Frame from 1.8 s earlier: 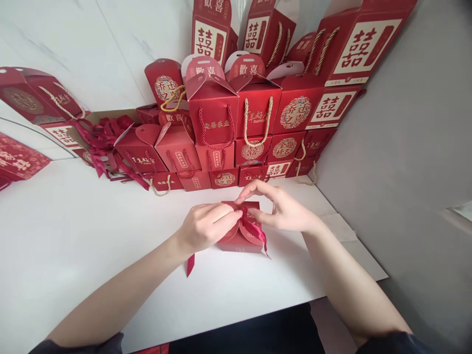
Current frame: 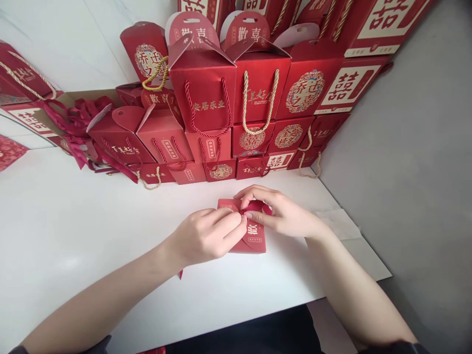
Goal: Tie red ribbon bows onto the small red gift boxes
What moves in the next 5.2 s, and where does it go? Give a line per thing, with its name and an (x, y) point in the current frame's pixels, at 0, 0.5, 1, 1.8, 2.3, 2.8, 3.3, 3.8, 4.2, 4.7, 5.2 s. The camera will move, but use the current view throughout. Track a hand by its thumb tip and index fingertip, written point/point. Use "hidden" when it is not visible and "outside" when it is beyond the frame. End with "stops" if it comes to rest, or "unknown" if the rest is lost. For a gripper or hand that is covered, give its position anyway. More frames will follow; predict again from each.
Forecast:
small red gift box: (244, 228) (241, 227) (244, 228) (243, 231) (240, 232) (240, 233) (232, 222) (235, 224) (235, 225) (236, 229) (235, 233)
red satin ribbon: (246, 210) (238, 219) (239, 218) (237, 225) (236, 224) (232, 226) (233, 211) (230, 216) (230, 218) (235, 221) (232, 226)
left hand: (237, 221)/(245, 220) (224, 228)/(211, 229) (219, 228)/(231, 213) (219, 228)/(207, 237) (211, 226)/(210, 232) (218, 238)/(216, 246) (221, 215)/(204, 227) (212, 228)/(193, 232) (223, 222)/(204, 230) (221, 226)/(208, 232) (212, 233)/(203, 240)
right hand: (249, 213)/(243, 212) (247, 215)/(251, 214) (250, 211)/(262, 221) (253, 216)/(274, 227) (255, 220)/(270, 229) (257, 219)/(270, 226) (252, 221)/(264, 228) (255, 204)/(270, 210) (241, 222)/(256, 212) (255, 204)/(261, 203) (259, 221)/(262, 217)

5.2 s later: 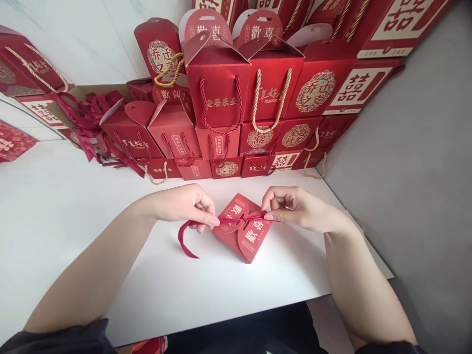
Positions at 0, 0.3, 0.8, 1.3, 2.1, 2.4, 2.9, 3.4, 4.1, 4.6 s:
small red gift box: (242, 227) (242, 229) (242, 231) (245, 225) (240, 226) (238, 230) (236, 233) (231, 229) stops
left hand: (220, 226)/(211, 233) (207, 244)/(208, 240) (235, 220)/(233, 225) (219, 201)/(220, 209) (228, 216)/(216, 226) (221, 239)/(217, 236) (207, 247)/(206, 245) (218, 215)/(220, 215) (234, 215)/(235, 215) (222, 236)/(225, 235)
right hand: (266, 217)/(268, 213) (266, 215)/(266, 212) (265, 216)/(264, 212) (272, 219)/(283, 224) (264, 218)/(271, 223) (262, 216)/(272, 222) (260, 216)/(269, 221) (259, 214)/(271, 220) (256, 219)/(270, 226) (261, 216)/(263, 223)

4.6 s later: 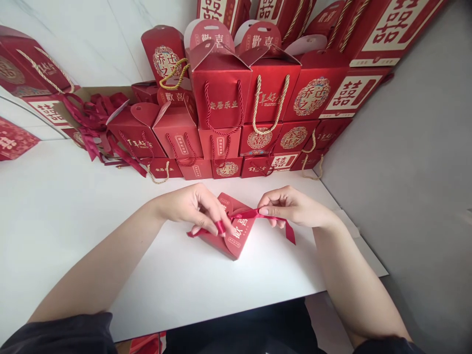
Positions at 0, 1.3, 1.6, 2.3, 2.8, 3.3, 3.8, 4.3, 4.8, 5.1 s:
small red gift box: (231, 227) (234, 226) (235, 226) (236, 226) (236, 221) (232, 217) stops
red satin ribbon: (237, 215) (230, 210) (232, 210) (227, 215) (233, 206) (242, 211) (235, 204) (233, 206) stops
left hand: (223, 230)/(226, 231) (236, 211)/(238, 216) (238, 213)/(228, 208) (236, 208)/(224, 208) (230, 209)/(236, 206) (231, 200)/(235, 206) (229, 198)/(218, 201) (230, 203)/(223, 207) (212, 203)/(205, 204) (210, 217)/(194, 215)
right hand: (260, 212)/(262, 220) (237, 208)/(237, 203) (242, 201)/(243, 206) (242, 214)/(238, 218) (243, 212)/(242, 209) (240, 202)/(238, 203) (240, 203)/(240, 207) (239, 204)/(243, 210) (251, 205)/(256, 207) (247, 199)/(241, 192)

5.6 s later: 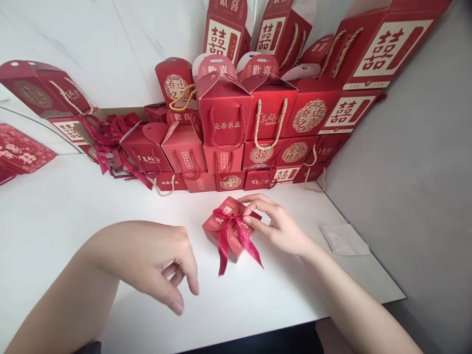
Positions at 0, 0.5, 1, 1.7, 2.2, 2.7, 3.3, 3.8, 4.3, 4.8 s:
small red gift box: (229, 229) (231, 230) (236, 234) (240, 234) (238, 235) (239, 234) (242, 234) (242, 235) (240, 231) (239, 231)
red satin ribbon: (233, 220) (232, 221) (235, 228) (238, 226) (237, 227) (234, 225) (240, 225) (241, 227) (239, 222) (239, 222)
left hand: (196, 291)/(201, 291) (220, 212)/(223, 215) (240, 239)/(221, 228) (237, 243)/(224, 230) (236, 241)/(218, 224) (236, 239)/(218, 223) (236, 233)/(220, 226) (235, 238)/(220, 226) (233, 236)/(214, 223) (225, 233)/(209, 218)
right hand: (247, 219)/(247, 222) (248, 218)/(249, 225) (247, 217)/(255, 229) (249, 210)/(257, 222) (246, 222)/(257, 221) (248, 225)/(255, 233) (280, 222)/(286, 229) (253, 221)/(259, 226) (255, 210)/(260, 223) (258, 209)/(264, 223)

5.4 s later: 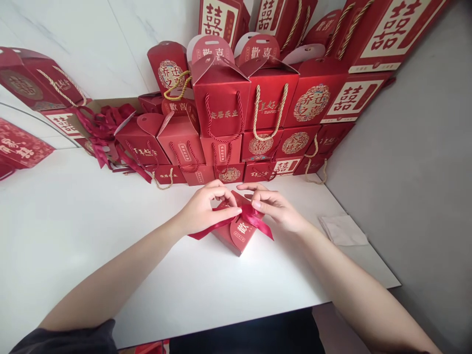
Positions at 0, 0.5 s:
right hand: (253, 203)/(259, 215) (264, 188)/(257, 191)

